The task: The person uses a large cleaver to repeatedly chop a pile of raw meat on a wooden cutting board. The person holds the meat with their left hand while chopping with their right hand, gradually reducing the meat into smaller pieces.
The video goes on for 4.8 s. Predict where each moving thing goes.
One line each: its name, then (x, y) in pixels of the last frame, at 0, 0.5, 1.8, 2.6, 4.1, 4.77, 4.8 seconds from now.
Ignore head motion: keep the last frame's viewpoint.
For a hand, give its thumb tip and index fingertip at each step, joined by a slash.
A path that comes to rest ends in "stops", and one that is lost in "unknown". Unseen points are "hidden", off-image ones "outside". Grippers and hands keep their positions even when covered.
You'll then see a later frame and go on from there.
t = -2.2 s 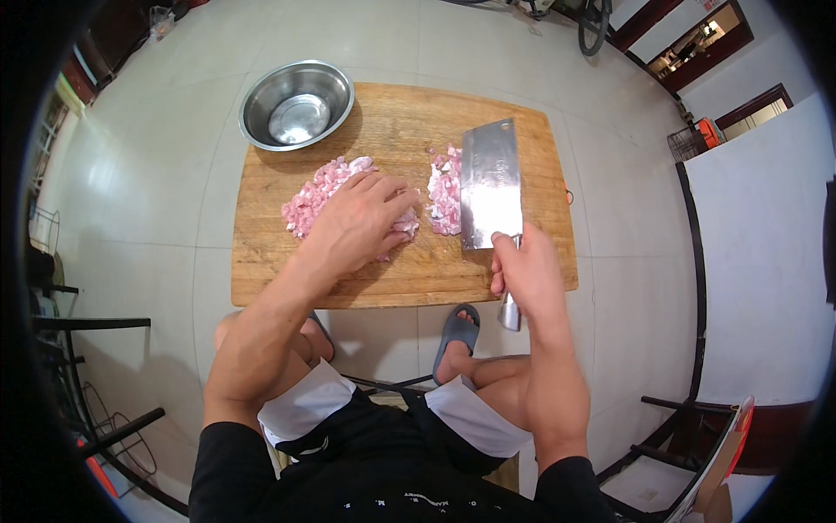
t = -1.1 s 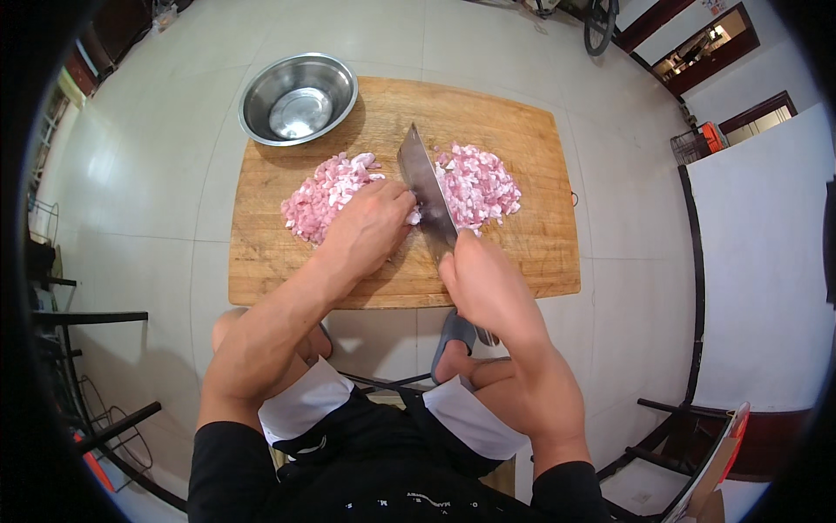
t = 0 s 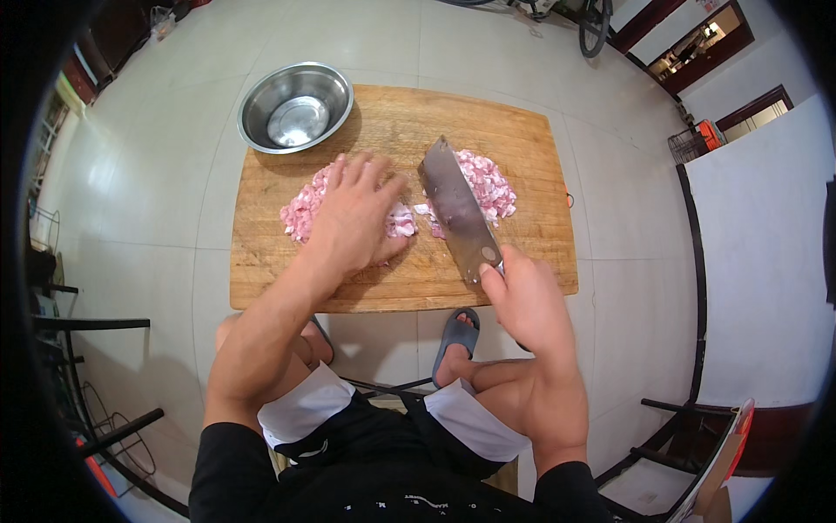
large steel cleaver: (461, 217) (434, 206) (439, 230) (462, 184) (457, 183) (443, 233) (443, 233)
bunch of raw pork strips: (400, 222) (411, 229) (416, 228) (415, 228) (416, 224) hidden hidden
left hand: (407, 234)/(402, 182) (410, 243)/(416, 221) (408, 240)/(411, 228) (408, 238)/(413, 226) (409, 243)/(413, 233) stops
right hand: (485, 266)/(497, 273) (457, 264)/(469, 269) (468, 291)/(479, 297) (478, 220)/(476, 233) (473, 216)/(473, 229) (474, 285)/(489, 296) (473, 286)/(488, 298)

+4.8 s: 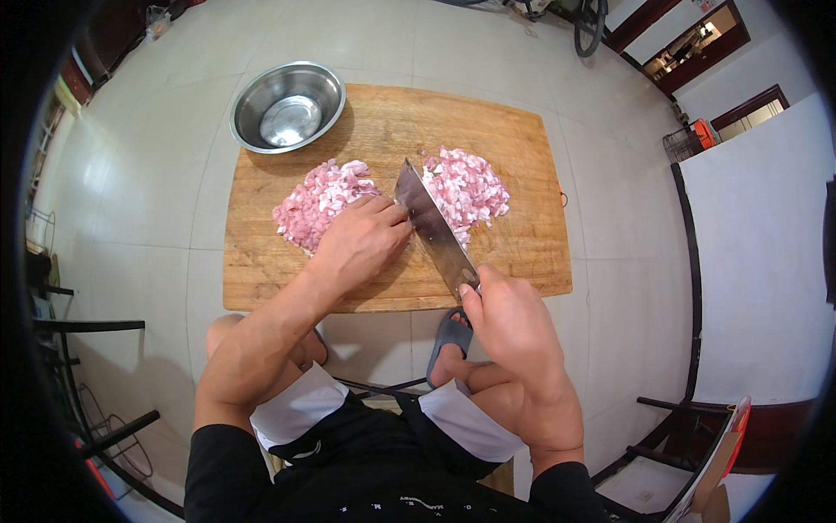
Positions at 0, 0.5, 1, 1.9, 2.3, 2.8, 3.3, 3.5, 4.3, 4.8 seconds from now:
large steel cleaver: (436, 233) (417, 200) (453, 185) (450, 223) (447, 224) (438, 230) (437, 234) (437, 236) (422, 193) (453, 172)
left hand: (400, 241)/(400, 235) (401, 244)/(403, 239) (401, 222)/(399, 206) (394, 233)/(390, 226) (393, 239)/(396, 226) (399, 232)/(398, 219) (400, 228)/(399, 215) (401, 229)/(400, 217) (399, 228)/(401, 221) (403, 241)/(402, 227)
right hand: (467, 286)/(482, 298) (445, 263)/(456, 268) (469, 217)/(468, 231) (477, 271)/(489, 279) (474, 277)/(488, 284) (468, 285)/(478, 297) (465, 287)/(478, 303) (460, 287)/(475, 301) (435, 248)/(450, 259) (462, 207)/(458, 223)

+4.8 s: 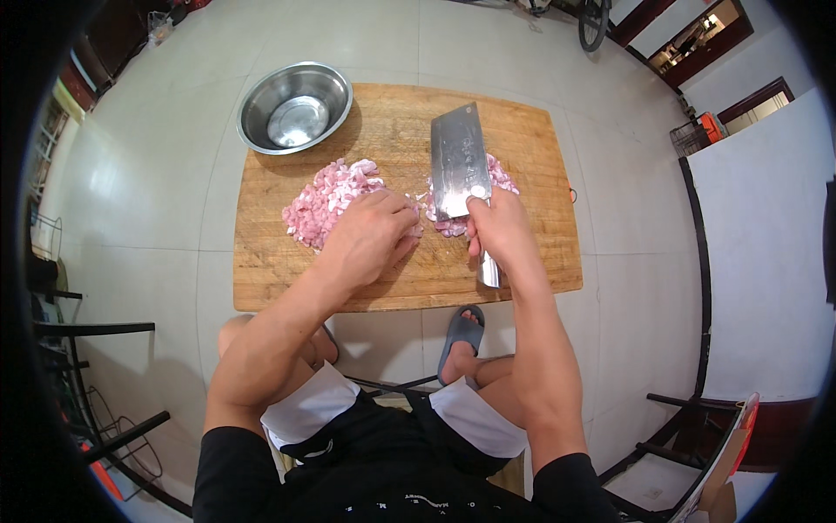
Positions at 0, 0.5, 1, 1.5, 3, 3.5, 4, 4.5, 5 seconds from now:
large steel cleaver: (461, 169) (443, 227) (425, 189) (432, 194) (445, 230) (425, 170) (439, 198) (434, 192) (437, 202)
left hand: (413, 239)/(411, 225) (412, 232)/(412, 219) (411, 234)/(413, 226) (409, 222)/(412, 200) (411, 231)/(411, 222) (412, 234)/(412, 227) (411, 226)/(410, 204) (411, 226)/(412, 200) (412, 221)/(406, 191)
right hand: (471, 204)/(467, 220) (470, 277)/(482, 290) (444, 246)/(460, 253) (454, 236)/(465, 244) (468, 282)/(482, 292) (444, 221)/(456, 227) (460, 243)/(473, 252) (455, 246)/(467, 252) (464, 261)/(473, 264)

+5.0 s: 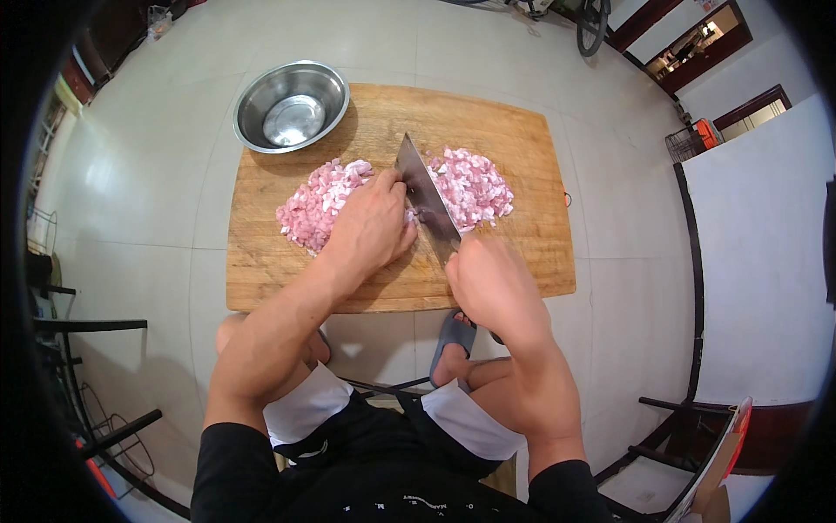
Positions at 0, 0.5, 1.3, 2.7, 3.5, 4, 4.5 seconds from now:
large steel cleaver: (430, 204) (413, 170) (449, 198) (448, 178) (418, 206) (426, 178) (448, 198)
left hand: (404, 223)/(399, 193) (401, 222)/(398, 200) (400, 234)/(399, 216) (403, 237)/(405, 221) (402, 228)/(399, 222) (406, 240)/(404, 231) (403, 234)/(402, 223)
right hand: (456, 264)/(464, 267) (437, 225)/(450, 234) (471, 244)/(480, 254) (463, 223)/(473, 234) (441, 263)/(453, 272) (445, 216)/(447, 234) (469, 240)/(480, 250)

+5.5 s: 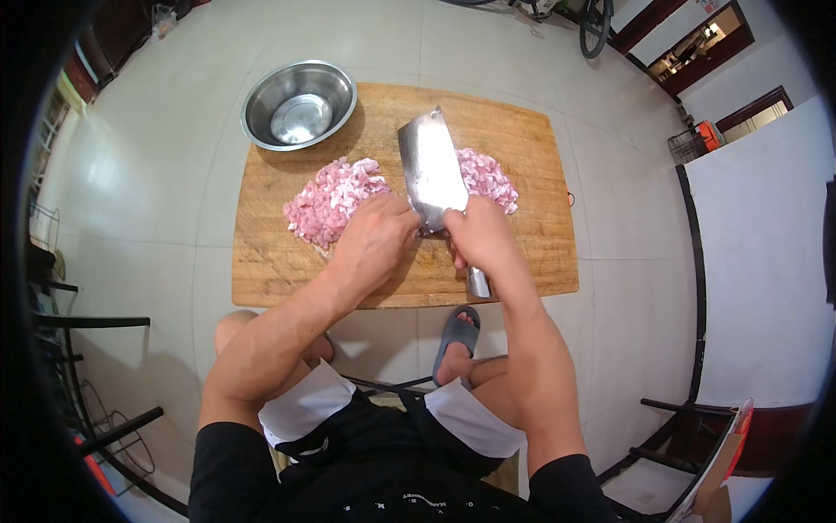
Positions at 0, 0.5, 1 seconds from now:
large steel cleaver: (434, 175) (451, 186) (440, 225)
right hand: (449, 214)/(453, 233) (472, 225)/(478, 236) (463, 270)/(470, 281)

